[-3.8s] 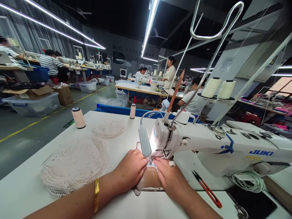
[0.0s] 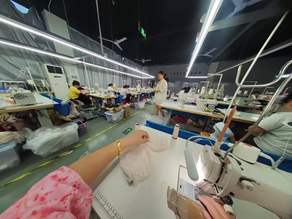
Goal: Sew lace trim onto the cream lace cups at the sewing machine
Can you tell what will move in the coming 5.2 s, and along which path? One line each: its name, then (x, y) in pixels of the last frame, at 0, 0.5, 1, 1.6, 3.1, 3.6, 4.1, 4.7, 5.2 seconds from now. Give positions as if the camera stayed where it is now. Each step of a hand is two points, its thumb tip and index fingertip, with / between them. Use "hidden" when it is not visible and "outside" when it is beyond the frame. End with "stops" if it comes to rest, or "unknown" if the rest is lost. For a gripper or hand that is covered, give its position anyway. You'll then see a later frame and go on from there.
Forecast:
cream lace cup: hidden (138, 164) (162, 195) outside outside outside outside outside outside
left hand: (149, 141)/(148, 140) (135, 165)/(134, 168) (163, 181)/(163, 186) (193, 206)/(186, 201) (196, 206)/(193, 205) (196, 205)/(199, 205) (197, 207)/(194, 205) outside (197, 204)/(195, 208)

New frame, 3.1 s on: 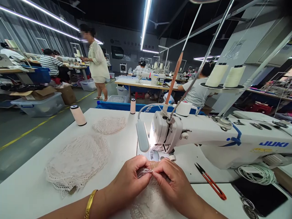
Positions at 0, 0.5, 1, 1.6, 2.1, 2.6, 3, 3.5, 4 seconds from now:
cream lace cup: (148, 198) (148, 198) (149, 199) outside (155, 197) (154, 192) (156, 187) stops
left hand: (149, 174)/(148, 175) (150, 174)/(152, 171) (151, 175)/(148, 174) (159, 215)/(151, 216) (151, 168)/(150, 173) (149, 168)/(151, 174) (148, 168)/(149, 172) stops
right hand: (156, 170)/(156, 178) (156, 170)/(156, 177) (157, 172)/(155, 178) (159, 198)/(163, 208) (157, 163)/(155, 167) (159, 168)/(152, 167) (161, 165)/(153, 166) (161, 163)/(154, 164) (161, 165)/(156, 170)

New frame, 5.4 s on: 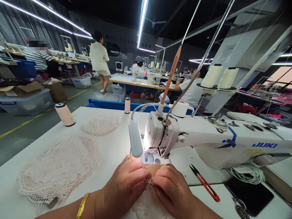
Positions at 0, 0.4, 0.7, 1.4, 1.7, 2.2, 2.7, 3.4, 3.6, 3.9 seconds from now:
cream lace cup: (148, 201) (149, 202) (148, 195) (149, 192) (148, 192) (149, 190) (148, 187) (150, 166) (150, 164) (149, 164)
left hand: (142, 173)/(149, 180) (143, 177)/(147, 183) (146, 167)/(142, 175) (144, 167)/(143, 177) (143, 168)/(144, 176) (141, 167)/(144, 173) (142, 166)/(144, 171) (139, 168)/(140, 169) (140, 171)/(138, 170) (142, 171)/(138, 173)
right hand: (158, 183)/(153, 186) (156, 180)/(154, 186) (153, 167)/(152, 174) (156, 167)/(151, 164) (155, 169)/(148, 169) (155, 166)/(147, 165) (155, 166)/(148, 165) (158, 167)/(152, 169) (158, 160)/(154, 164) (158, 161)/(157, 168)

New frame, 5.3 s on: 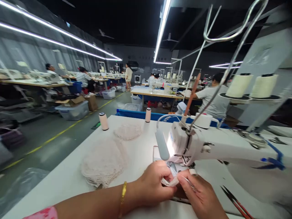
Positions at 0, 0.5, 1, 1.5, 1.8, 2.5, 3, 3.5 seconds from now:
cream lace cup: (171, 179) (170, 179) (169, 180) (171, 177) (171, 175) (174, 167) (172, 171) (172, 171)

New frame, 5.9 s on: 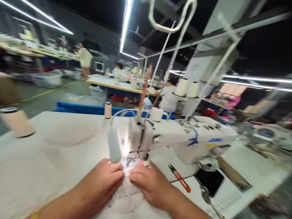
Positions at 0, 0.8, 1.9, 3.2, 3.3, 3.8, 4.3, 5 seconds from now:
cream lace cup: (126, 189) (125, 193) (126, 175) (120, 169) (116, 178) (103, 207) (110, 203) (122, 211)
right hand: (136, 180)/(128, 182) (138, 184)/(126, 188) (139, 185)/(127, 189) (139, 175)/(126, 175) (130, 189)/(115, 183) outside (125, 205)/(119, 195) (132, 183)/(128, 187)

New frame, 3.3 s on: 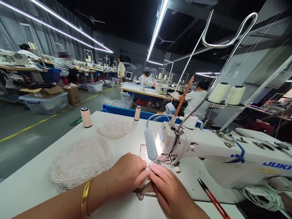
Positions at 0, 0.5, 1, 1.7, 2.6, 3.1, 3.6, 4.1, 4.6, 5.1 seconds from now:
cream lace cup: (148, 170) (138, 191) (144, 190) (156, 200) (158, 202) (159, 202) (159, 202) (160, 202) (164, 199) (164, 198)
left hand: (145, 169)/(138, 173) (142, 166)/(140, 164) (145, 171)/(143, 173) (155, 174)/(163, 178) (152, 172)/(156, 180) (166, 209)/(158, 210) (154, 181)/(149, 182) (152, 178)/(153, 184) (152, 179)/(155, 180) (151, 178)/(154, 180)
right hand: (161, 184)/(148, 175) (147, 217)/(142, 211) (156, 197)/(151, 186) (164, 180)/(160, 182) (164, 180)/(160, 181) unknown

